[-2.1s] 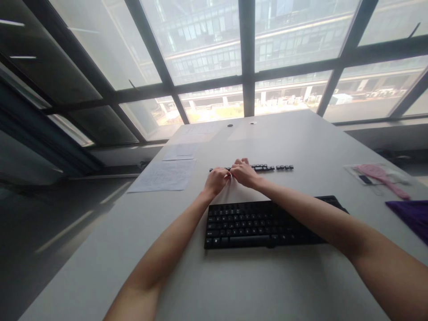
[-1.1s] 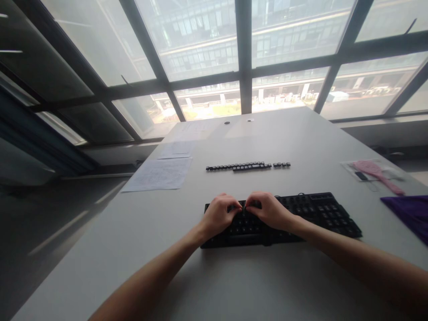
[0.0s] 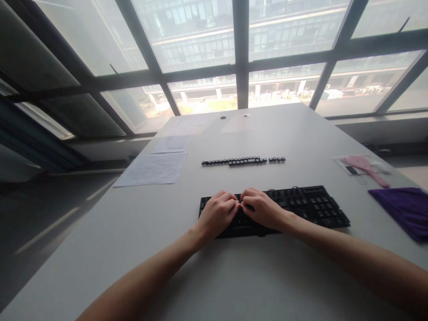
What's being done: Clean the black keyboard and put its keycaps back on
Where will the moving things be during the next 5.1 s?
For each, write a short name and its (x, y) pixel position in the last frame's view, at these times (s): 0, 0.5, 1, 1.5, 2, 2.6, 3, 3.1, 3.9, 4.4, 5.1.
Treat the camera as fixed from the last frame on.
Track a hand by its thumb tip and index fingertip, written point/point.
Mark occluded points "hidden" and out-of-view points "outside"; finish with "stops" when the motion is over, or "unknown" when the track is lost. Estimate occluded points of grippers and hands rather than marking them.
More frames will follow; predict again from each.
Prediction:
black keycap: hidden hidden hidden (229, 167) (246, 194) (248, 200) (249, 201) (249, 203) (248, 204) (249, 204) hidden
black keycap: hidden hidden hidden (232, 164) (251, 189) (253, 200) (253, 201) (253, 202) (252, 203) (253, 202) hidden
left hand: (239, 205)/(238, 213) (232, 186)/(234, 185) (231, 166)/(234, 165) (230, 168)/(234, 169) (245, 194)/(248, 195) (247, 201)/(251, 202) (249, 203)/(251, 207) (250, 204)/(251, 208) (250, 205)/(252, 209) (250, 205)/(251, 209) (236, 164)/(239, 162)
right hand: (243, 205)/(246, 213) (246, 189)/(242, 189) (237, 165)/(235, 165) (234, 166)/(234, 169) (253, 189)/(252, 190) (256, 199)/(254, 202) (255, 201)/(254, 205) (255, 202)/(254, 207) (255, 203)/(256, 210) (256, 203)/(257, 210) (250, 167)/(246, 168)

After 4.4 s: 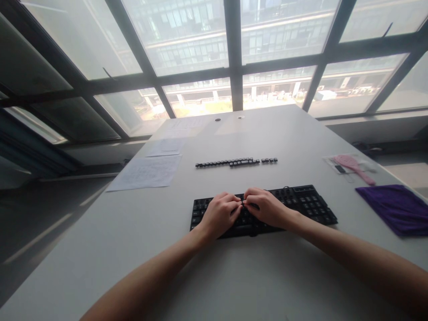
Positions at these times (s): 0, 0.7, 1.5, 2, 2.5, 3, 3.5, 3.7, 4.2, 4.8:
black keycap: hidden (231, 164) (232, 165) (234, 166) (250, 199) (252, 201) (252, 202) (252, 203) hidden hidden
black keycap: hidden (235, 164) (235, 163) (255, 174) (257, 197) (255, 199) (256, 202) (257, 203) hidden hidden
left hand: (241, 206)/(243, 211) (229, 166)/(231, 164) (230, 167)/(233, 168) (235, 167)/(235, 167) (251, 200)/(251, 200) (252, 201)/(253, 205) (253, 203)/(252, 209) (252, 205)/(253, 210) (237, 164)/(239, 163) (239, 166)/(241, 167)
right hand: (247, 204)/(248, 211) (242, 169)/(238, 170) (236, 165)/(236, 169) (257, 174)/(256, 176) (259, 198)/(256, 200) (257, 200)/(255, 204) (257, 203)/(257, 208) (258, 204)/(258, 210) (251, 164)/(248, 165) (245, 164)/(245, 168)

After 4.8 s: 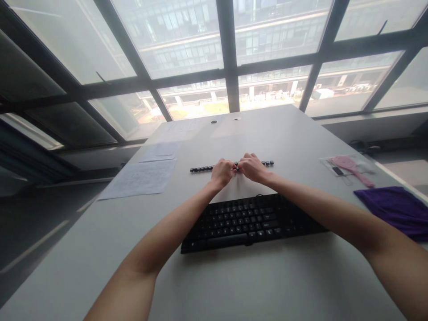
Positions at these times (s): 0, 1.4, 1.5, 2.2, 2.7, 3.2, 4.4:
black keycap: (235, 169) (259, 204) (259, 205) (259, 206) (259, 207) hidden hidden
black keycap: (239, 167) (266, 200) (265, 201) (263, 204) (265, 205) hidden hidden
black keycap: hidden (248, 166) (248, 166) (248, 166) (248, 166) (248, 166) (273, 193)
black keycap: hidden (251, 166) (251, 166) (251, 166) (251, 166) (251, 166) (280, 189)
left hand: (235, 171)/(237, 171) (258, 205)/(260, 210) (259, 205)/(260, 211) (261, 210)/(260, 215) (260, 210)/(261, 214) (246, 168)/(248, 166) (271, 193)/(270, 193)
right hand: (241, 168)/(241, 172) (268, 203)/(267, 204) (268, 203)/(266, 204) (267, 206)/(265, 211) (269, 209)/(267, 213) (260, 165)/(256, 167) (281, 189)/(280, 190)

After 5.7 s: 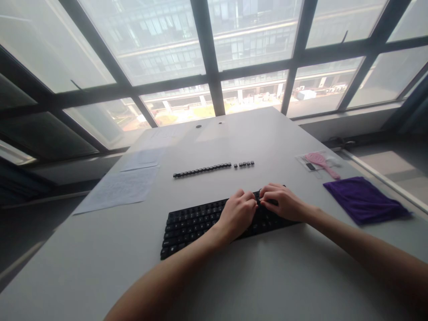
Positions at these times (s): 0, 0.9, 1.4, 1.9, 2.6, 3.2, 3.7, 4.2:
black keycap: (235, 167) (236, 164) (247, 170) (264, 194) (267, 198) hidden hidden hidden
black keycap: (241, 165) (240, 163) (251, 164) (271, 192) (271, 194) hidden hidden hidden
left hand: (258, 204)/(256, 210) (236, 165)/(239, 165) (248, 172)/(249, 171) (265, 196)/(268, 195) (270, 200)/(270, 203) (251, 174)/(253, 169) (246, 164)/(249, 164) (249, 168)/(253, 168)
right hand: (263, 202)/(265, 206) (241, 164)/(241, 167) (251, 164)/(251, 167) (274, 193)/(273, 194) (274, 197)/(273, 201) (267, 175)/(264, 174) (253, 163)/(248, 165) (255, 167)/(252, 168)

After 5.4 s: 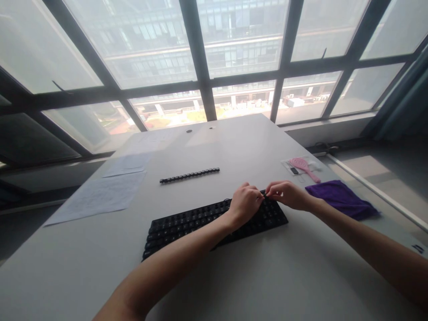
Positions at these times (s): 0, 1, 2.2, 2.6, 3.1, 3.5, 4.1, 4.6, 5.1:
left hand: (263, 198)/(264, 201) (265, 202)/(265, 205) (251, 197)/(256, 198) (215, 203)/(221, 203) (158, 221)/(163, 218) (158, 224)/(164, 220) (158, 218)/(161, 212) (159, 187)/(162, 180) (158, 186)/(160, 183)
right hand: (268, 197)/(270, 201) (269, 197)/(271, 203) (271, 196)/(269, 200) (272, 197)/(269, 200) (273, 197)/(271, 198) (276, 199)/(269, 201) (275, 188)/(264, 186) (173, 182)/(171, 183) (161, 183)/(162, 186)

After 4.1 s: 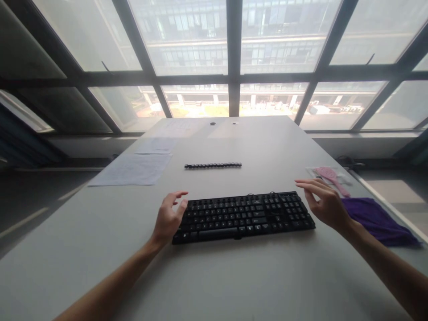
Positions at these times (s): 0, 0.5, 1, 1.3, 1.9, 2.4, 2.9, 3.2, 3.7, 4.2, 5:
black keycap: (186, 167) (186, 167) (182, 168) (176, 188) (180, 204) (180, 205) (179, 204) (181, 205) hidden hidden hidden
black keycap: (191, 167) (191, 167) (186, 166) (186, 182) (193, 202) (193, 204) (193, 203) (193, 204) hidden hidden hidden
black keycap: hidden hidden hidden (187, 168) (187, 168) (187, 168) (187, 168) (187, 168) (187, 168) (192, 167) (194, 199)
black keycap: hidden hidden hidden (192, 168) (192, 168) (192, 168) (192, 168) (192, 168) (192, 168) (196, 167) (203, 199)
left hand: (185, 197)/(187, 193) (184, 170)/(187, 164) (182, 169)/(184, 166) (176, 187)/(178, 185) (182, 207)/(184, 204) (181, 206)/(185, 204) (181, 206)/(186, 206) (179, 208)/(186, 210) (176, 188)/(179, 184) (193, 168)/(197, 165) (196, 200)/(200, 200)
right hand: (304, 191)/(292, 186) (199, 167)/(197, 169) (186, 167)/(186, 169) (185, 182)/(184, 182) (194, 202)/(192, 204) (195, 204)/(193, 207) (197, 204)/(193, 210) (200, 205)/(194, 212) (207, 182)/(200, 183) (198, 167)/(196, 167) (207, 199)/(206, 201)

